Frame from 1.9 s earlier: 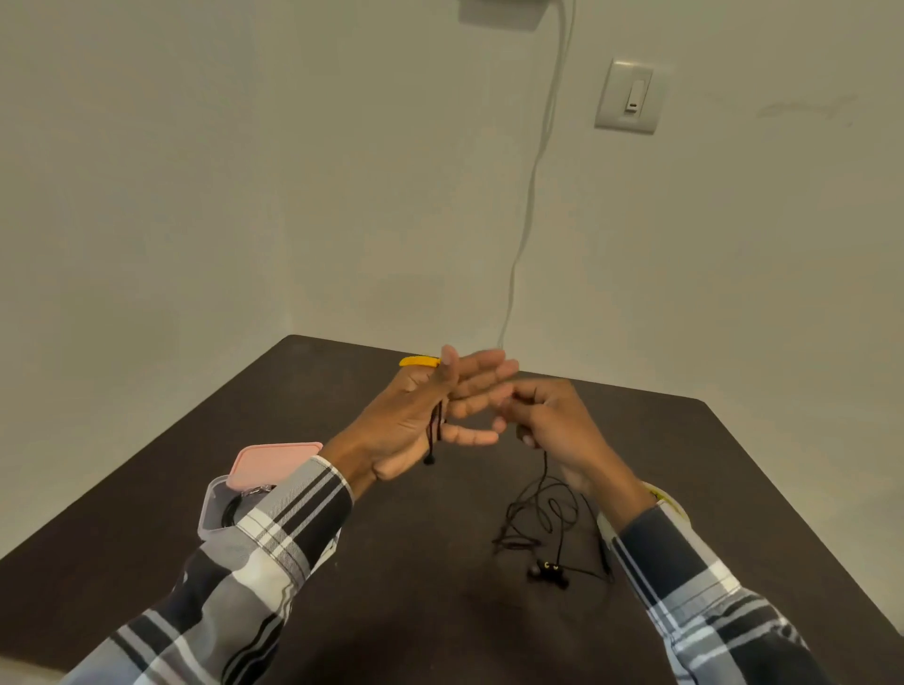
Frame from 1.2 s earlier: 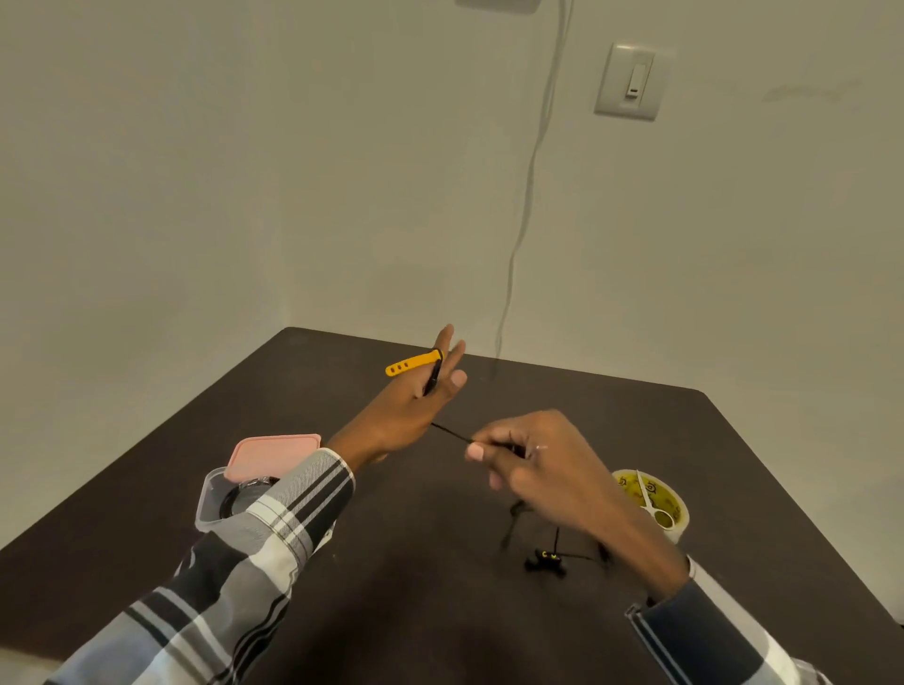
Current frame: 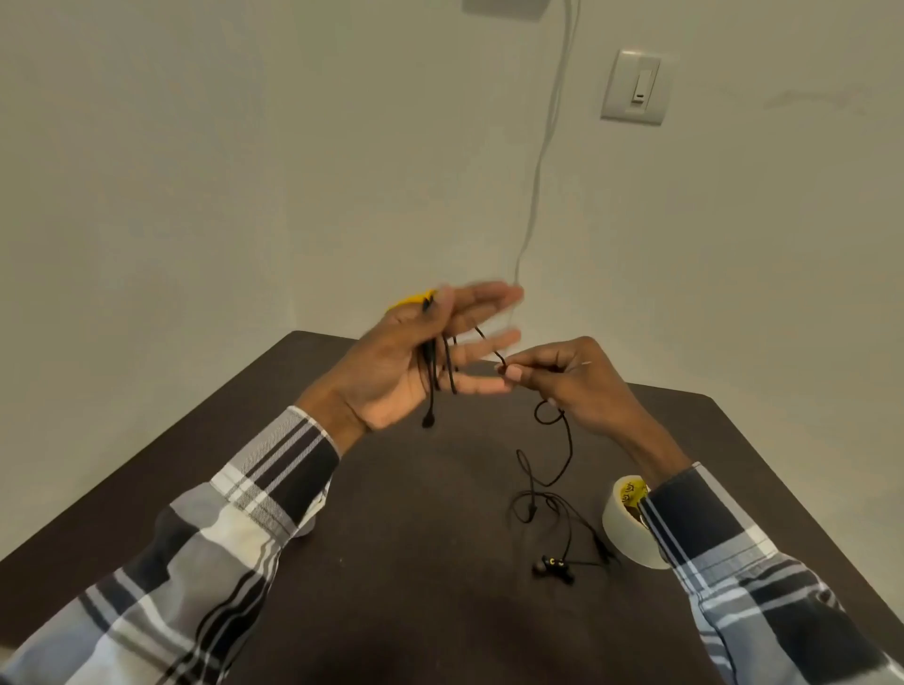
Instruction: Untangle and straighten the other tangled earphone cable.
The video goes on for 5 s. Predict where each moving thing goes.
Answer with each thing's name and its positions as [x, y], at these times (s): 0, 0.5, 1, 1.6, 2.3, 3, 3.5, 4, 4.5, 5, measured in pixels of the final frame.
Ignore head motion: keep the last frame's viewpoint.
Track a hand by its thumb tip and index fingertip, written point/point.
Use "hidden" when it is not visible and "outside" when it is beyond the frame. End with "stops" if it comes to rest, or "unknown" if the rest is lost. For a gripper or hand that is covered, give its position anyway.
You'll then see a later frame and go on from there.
black earphones with yellow tie: [501, 362] [483, 380] [485, 386] [529, 344] [472, 352] [441, 327] [476, 375] [495, 384] [469, 375] [440, 397]
left hand: [453, 297]/[511, 297] [446, 248]/[488, 249] [468, 303]/[485, 317] [491, 359]/[487, 398] [493, 288]/[494, 337] [409, 244]/[430, 267] [457, 339]/[458, 369] [474, 394]/[448, 434] [494, 319]/[484, 358] [463, 325]/[484, 339]
right hand: [510, 370]/[499, 371] [488, 391]/[478, 413] [512, 396]/[506, 428] [577, 294]/[563, 331] [477, 359]/[471, 378] [480, 398]/[470, 431] [541, 383]/[533, 417] [586, 308]/[575, 338] [512, 348]/[500, 363] [447, 428]/[431, 419]

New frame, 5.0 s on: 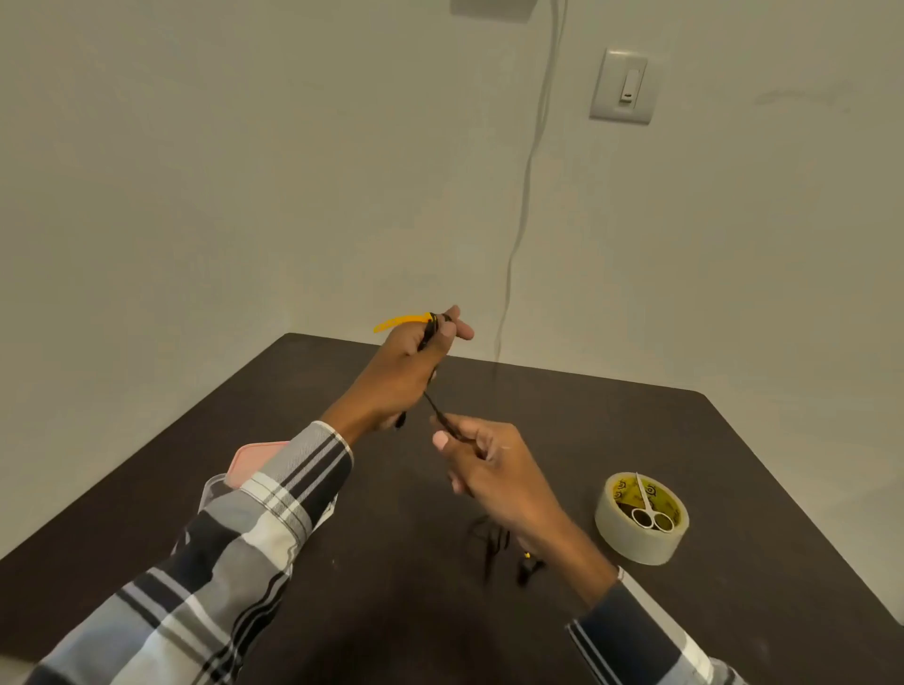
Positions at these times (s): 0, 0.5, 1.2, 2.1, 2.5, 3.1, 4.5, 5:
black earphones with yellow tie: [431, 398] [475, 393] [460, 394] [448, 422] [463, 455] [477, 428] [484, 438] [470, 459]
left hand: [454, 326]/[475, 339] [471, 378]/[476, 407] [474, 339]/[468, 374] [461, 376]/[464, 405] [492, 409]/[478, 456] [471, 354]/[461, 411] [507, 407]/[470, 451] [495, 409]/[456, 446]
right hand: [438, 429]/[423, 420] [511, 376]/[511, 390] [495, 365]/[485, 366] [471, 440]/[469, 454] [501, 379]/[491, 375] [468, 431]/[457, 413] [493, 450]/[485, 451] [505, 445]/[490, 450]

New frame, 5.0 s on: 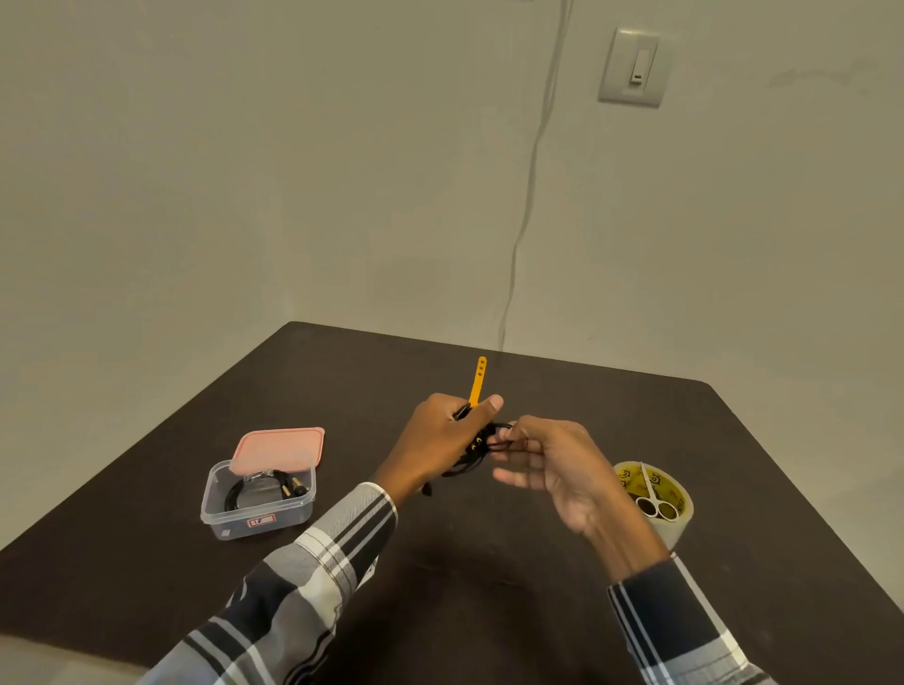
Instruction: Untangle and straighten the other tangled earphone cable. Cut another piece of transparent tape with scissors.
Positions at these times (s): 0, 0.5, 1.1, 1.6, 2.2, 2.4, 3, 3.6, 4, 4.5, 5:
black earphones with yellow tie: [475, 446] [480, 453] [479, 430] [481, 437] [465, 503] [462, 520] [460, 512] [460, 500] stops
left hand: [500, 397]/[461, 433] [498, 399]/[475, 445] [482, 358]/[468, 404] [473, 369]/[475, 416] [452, 470]/[436, 493] [446, 487]/[425, 511] [446, 479]/[436, 482] [435, 435]/[427, 454] [492, 417]/[482, 425] [586, 492]/[594, 442] [601, 494]/[613, 467]
right hand: [509, 433]/[495, 438] [492, 440]/[485, 438] [496, 422]/[490, 414] [491, 435]/[496, 416] [482, 487]/[493, 497] [480, 497]/[490, 512] [471, 479]/[479, 495] [501, 451]/[498, 476] [570, 414]/[566, 434] [657, 484]/[666, 487] [636, 498]/[654, 491]

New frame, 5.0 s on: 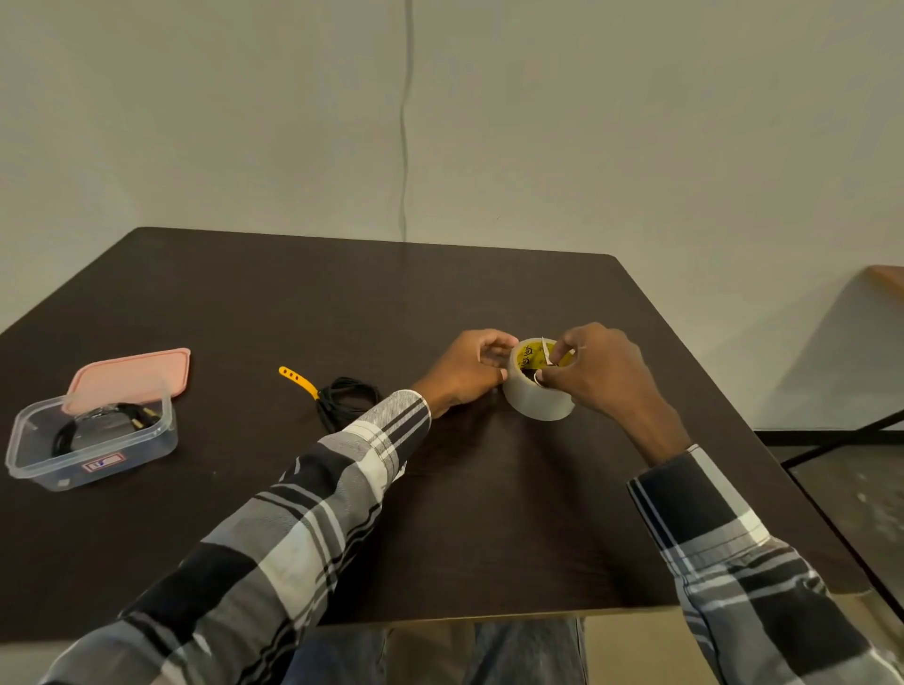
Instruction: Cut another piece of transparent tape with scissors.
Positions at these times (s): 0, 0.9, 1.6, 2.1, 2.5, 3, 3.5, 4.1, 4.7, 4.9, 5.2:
roll of transparent tape: [541, 380] [541, 380] [539, 380] [518, 373] [478, 363] [458, 355] [462, 355] [473, 363] [478, 360] [480, 362] [470, 373]
small metal scissors: [548, 359] [543, 343] [537, 375] [531, 341] [526, 331] [509, 327] [501, 341] [517, 337] [515, 342] [524, 344] [520, 330]
left hand: [502, 374]/[514, 346] [500, 390]/[514, 335] [507, 390]/[515, 356] [495, 363]/[492, 350] [493, 358]/[471, 318] [471, 362]/[446, 308] [479, 375]/[461, 311] [495, 387]/[480, 325] [495, 383]/[485, 322] [484, 356]/[482, 332] [463, 354]/[475, 342]
right hand: [534, 373]/[551, 364] [547, 370]/[554, 356] [532, 403]/[546, 384] [521, 375]/[537, 361] [500, 348]/[511, 346] [481, 343]/[493, 339] [476, 358]/[483, 359] [483, 350]/[487, 361] [487, 351]/[488, 361] [494, 356]/[493, 363] [492, 344]/[488, 354]

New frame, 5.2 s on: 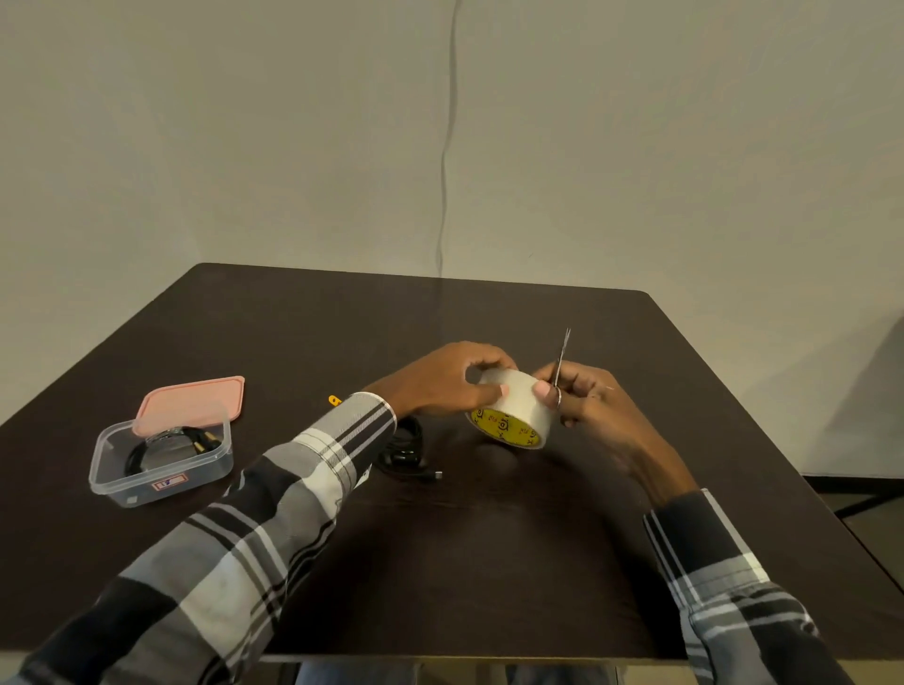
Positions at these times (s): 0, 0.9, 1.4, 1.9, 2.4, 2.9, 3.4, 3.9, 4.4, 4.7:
roll of transparent tape: [511, 408] [494, 400] [488, 400] [485, 403] [488, 402] [487, 402] [489, 403] [491, 402] [493, 412] [495, 412]
small metal scissors: [559, 367] [536, 348] [524, 344] [521, 345] [525, 345] [523, 347] [526, 348] [535, 349] [526, 363] [528, 365]
left hand: [503, 388]/[514, 377] [482, 385]/[491, 383] [486, 382]/[479, 377] [478, 405]/[483, 391] [470, 405]/[483, 392] [482, 406]/[484, 395] [464, 414]/[485, 394] [480, 393]/[485, 388] [472, 390]/[470, 390] [470, 392]/[477, 390]
right hand: [531, 380]/[526, 389] [513, 362]/[506, 357] [503, 361]/[499, 354] [500, 363]/[499, 359] [504, 362]/[504, 359] [503, 365]/[501, 361] [506, 366]/[504, 361] [512, 365]/[512, 360] [499, 374]/[507, 373] [500, 374]/[506, 372]

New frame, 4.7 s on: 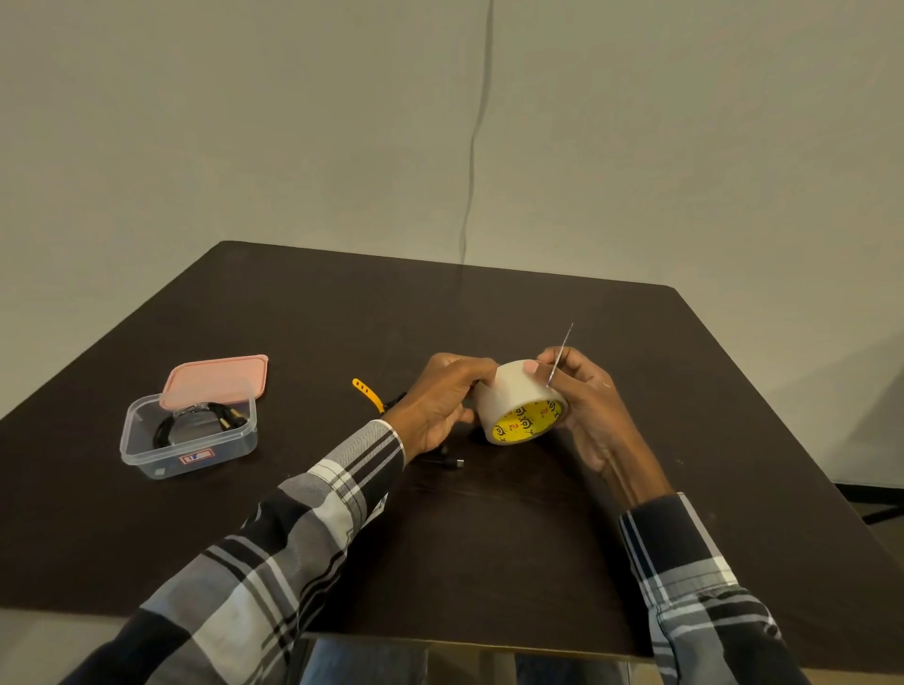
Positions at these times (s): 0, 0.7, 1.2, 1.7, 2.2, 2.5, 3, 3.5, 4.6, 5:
roll of transparent tape: [521, 403] [521, 393] [519, 384] [521, 383] [534, 382] [530, 385] [529, 386] [534, 386] [523, 390] [527, 389]
small metal scissors: [558, 357] [571, 358] [569, 363] [578, 361] [564, 363] [561, 366] stops
left hand: [497, 381]/[503, 380] [490, 370]/[500, 363] [502, 359]/[502, 359] [518, 367]/[513, 366] [518, 359]/[517, 361] [502, 358]/[500, 350] [497, 358]/[498, 352] [510, 366]/[507, 358] [487, 375]/[490, 382] [497, 372]/[487, 381]
right hand: [528, 365]/[535, 363] [537, 367]/[546, 359] [529, 369]/[548, 360] [538, 371]/[554, 359] [529, 367]/[549, 358] [524, 370]/[545, 361] [522, 374]/[541, 362] [521, 374]/[533, 373] [519, 385]/[532, 382] [520, 383]/[536, 382]

